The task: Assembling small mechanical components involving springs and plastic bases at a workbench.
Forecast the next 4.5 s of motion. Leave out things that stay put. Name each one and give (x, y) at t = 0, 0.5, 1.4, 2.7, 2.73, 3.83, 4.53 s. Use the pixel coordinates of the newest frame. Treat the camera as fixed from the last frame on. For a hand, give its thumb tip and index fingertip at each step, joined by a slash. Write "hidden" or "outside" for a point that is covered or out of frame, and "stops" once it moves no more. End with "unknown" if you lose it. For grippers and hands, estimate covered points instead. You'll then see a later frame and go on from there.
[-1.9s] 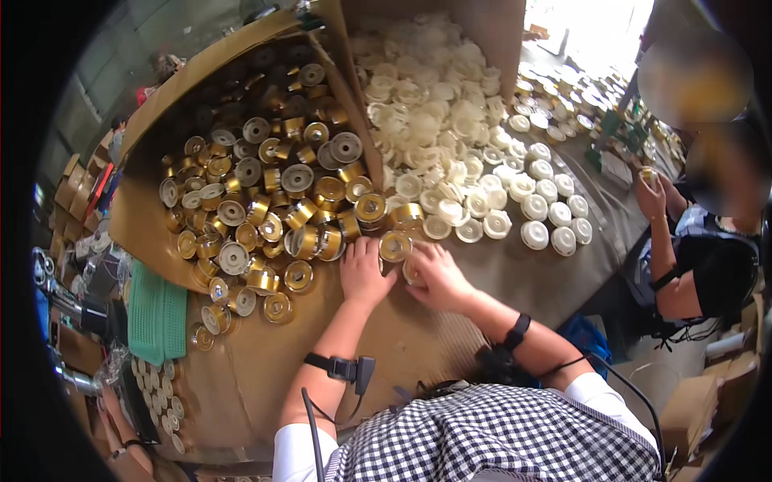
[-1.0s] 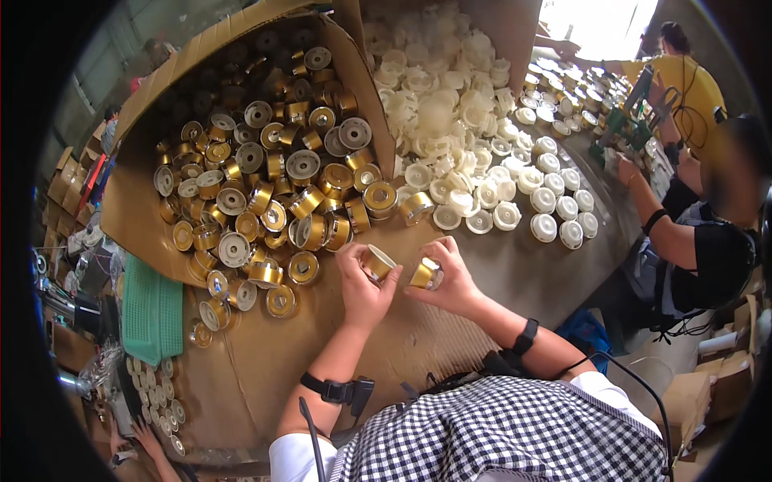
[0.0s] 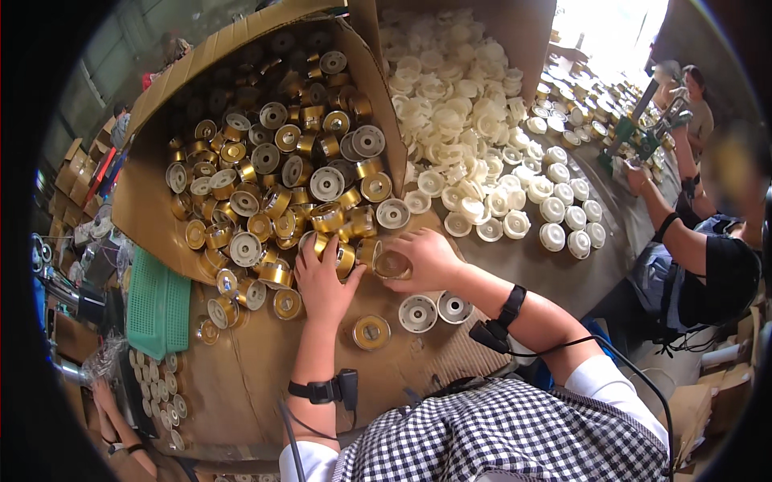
gold cup with white inside: hidden hidden (340, 336) (376, 377) stops
gold cup with white inside: (341, 259) (352, 300) (344, 308) stops
gold cup with white inside: (391, 261) (407, 277) (427, 272) (411, 333) stops
gold cup with white inside: hidden (409, 252) (460, 304) stops
gold cup with white inside: hidden hidden hidden hidden hidden (417, 259) (420, 276)
gold cup with white inside: hidden (354, 246) (354, 246) (354, 252) (352, 254) (375, 274) (366, 275)
gold cup with white inside: (392, 213) (392, 213) (392, 213) (392, 213) (392, 213) (392, 213) (408, 244)
gold cup with white inside: (327, 183) (327, 183) (327, 183) (327, 183) (327, 183) (353, 243) (351, 243)
left hand: (358, 268)/(334, 238) (345, 293)/(338, 289) (355, 329)/(329, 306) (388, 398)/(372, 377) (384, 399)/(371, 382) (385, 294)/(373, 263) (371, 275)/(358, 248)
right hand: (392, 282)/(391, 246) (418, 249)/(423, 239) (424, 296)/(424, 285) (353, 260)/(339, 242) (354, 265)/(338, 250) (425, 259)/(423, 243) (410, 288)/(400, 246)

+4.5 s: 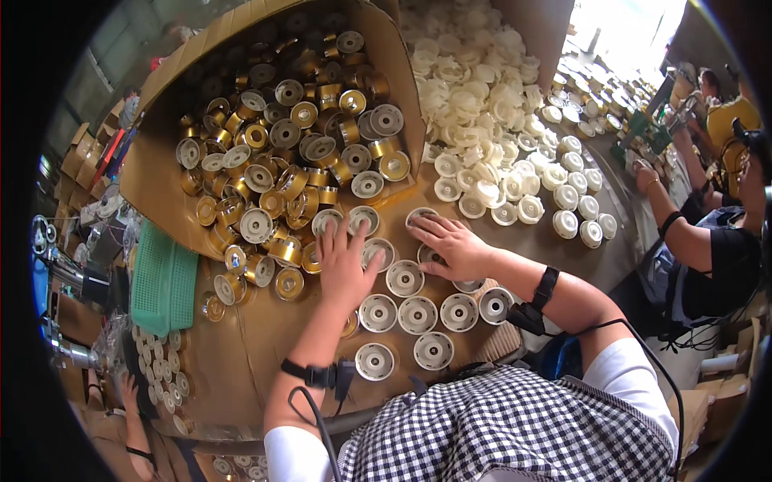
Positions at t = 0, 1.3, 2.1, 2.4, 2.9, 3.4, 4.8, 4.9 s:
gold cup with white inside: (347, 323) (347, 323) (347, 337) (350, 341) (352, 338) (349, 329) stops
gold cup with white inside: (422, 222) hidden (432, 236) stops
gold cup with white inside: (363, 222) (392, 225) stops
gold cup with white inside: (327, 224) (356, 225) stops
gold cup with white inside: (314, 258) (316, 258) (332, 264) stops
tangle of metal springs: hidden hidden hidden hidden hidden hidden (591, 361) (608, 342)
left hand: (382, 254)/(370, 227) (330, 264)/(309, 247) (360, 339)/(332, 323) (368, 350)/(343, 324) (370, 358)/(342, 341) (368, 353)/(350, 331) (441, 333)/(440, 294) (447, 323)/(448, 284)

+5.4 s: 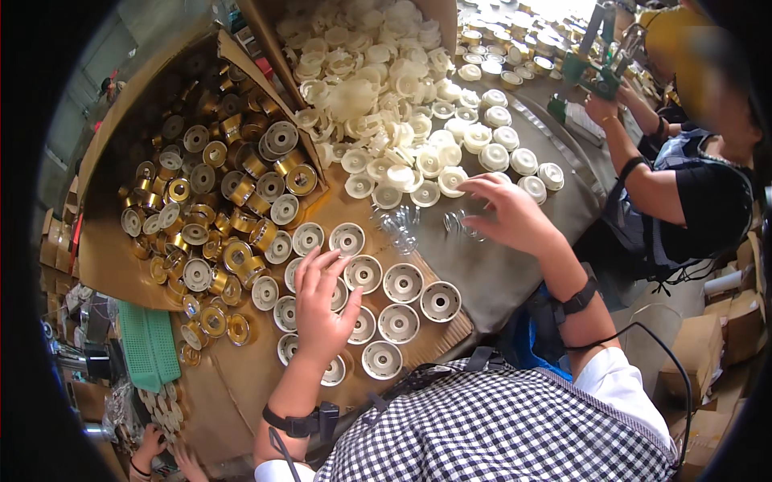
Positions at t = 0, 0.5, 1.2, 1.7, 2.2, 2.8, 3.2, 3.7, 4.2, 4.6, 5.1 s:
small cluster of metal springs: (461, 225) (470, 235) (460, 248) (461, 260) (427, 240) (430, 241) (432, 247) (332, 286) (342, 243) stops
left hand: (357, 289)/(347, 261) (425, 248)/(430, 220) (451, 272)/(451, 223) (422, 261)/(434, 272) (410, 297)/(396, 270) (415, 263)/(405, 226) (419, 258)/(423, 247) (339, 293)/(326, 275) (351, 249)/(336, 229) (373, 230)/(368, 214) (335, 310)/(321, 288)
right hand: (466, 225)/(462, 189) (486, 233)/(484, 226) (472, 236)/(460, 238) (480, 247)/(472, 236) (449, 298)/(447, 293) (440, 232)/(434, 227) (446, 236)/(437, 225) (405, 253)/(394, 243) (375, 256)/(373, 251) (422, 216)/(407, 205) (395, 296)/(396, 294)

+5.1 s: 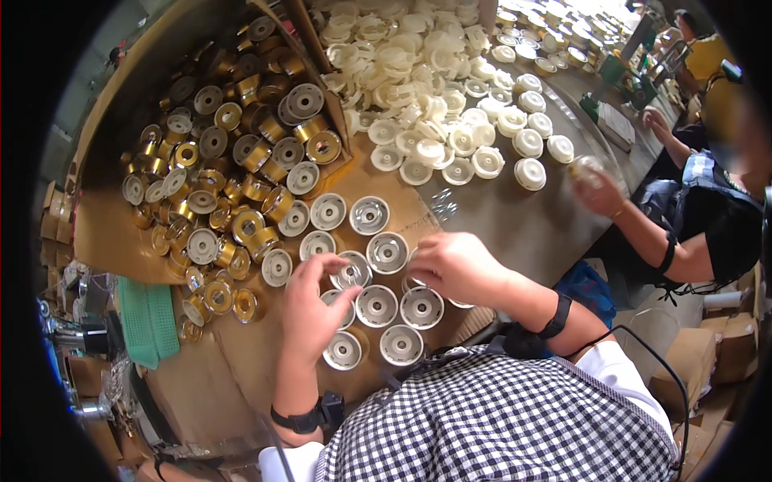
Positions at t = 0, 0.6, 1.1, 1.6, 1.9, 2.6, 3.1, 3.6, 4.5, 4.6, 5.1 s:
tangle of metal springs: (443, 206) (443, 206) (444, 231) (368, 304) (343, 363) (336, 316) hidden hidden hidden hidden hidden
bunch of metal springs: hidden hidden hidden hidden hidden hidden hidden hidden (542, 283) (430, 312) (344, 327)
left hand: (355, 291)/(341, 267) (383, 311)/(367, 283) (419, 267)/(413, 222) (376, 308)/(363, 273) (337, 331)/(353, 329) (345, 318)/(330, 294) (351, 331)/(326, 289) (375, 315)/(352, 274) (411, 333)/(391, 278) (407, 341)/(398, 273) (333, 328)/(346, 300)
right hand: (419, 278)/(420, 276) (420, 281)/(426, 264) (442, 250)/(433, 212) (395, 295)/(385, 261) (395, 310)/(378, 300) (451, 338)/(441, 315) (544, 327)/(543, 319) (530, 322)/(537, 305) (558, 319)/(551, 293) (472, 342)/(458, 314) (358, 331)/(335, 310)

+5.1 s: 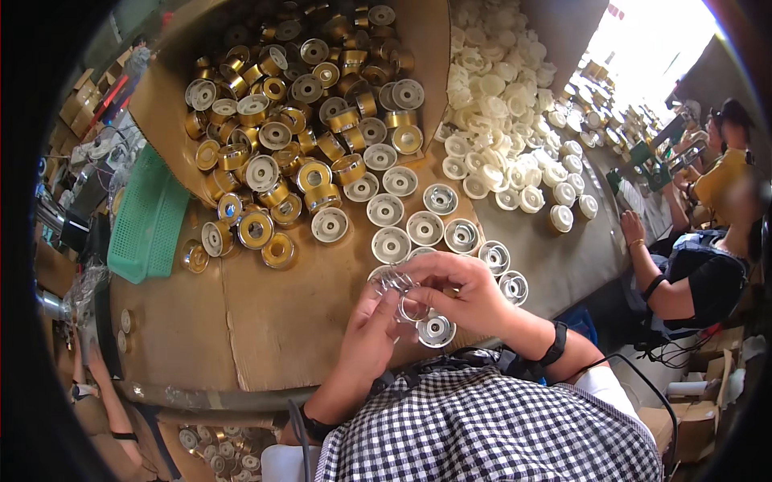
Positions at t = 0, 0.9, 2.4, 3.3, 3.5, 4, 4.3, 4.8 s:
bunch of metal springs: (398, 290) (348, 290) (381, 282) (374, 283) (381, 281) hidden hidden hidden
metal coil spring: hidden hidden hidden hidden hidden (573, 343) (549, 287) (382, 326)
left hand: (387, 288)/(398, 270) (345, 269)/(352, 285) (390, 289)/(392, 267) (379, 280)/(385, 271) (388, 277)/(395, 269) (391, 277)/(398, 257) (407, 284)/(407, 253) (342, 304)/(347, 291)
right hand: (415, 296)/(404, 267) (441, 257)/(439, 224) (501, 270)/(504, 256) (515, 372)/(520, 365) (517, 368)/(523, 365) (565, 349)/(575, 343) (535, 296)/(553, 275) (396, 340)/(383, 309)

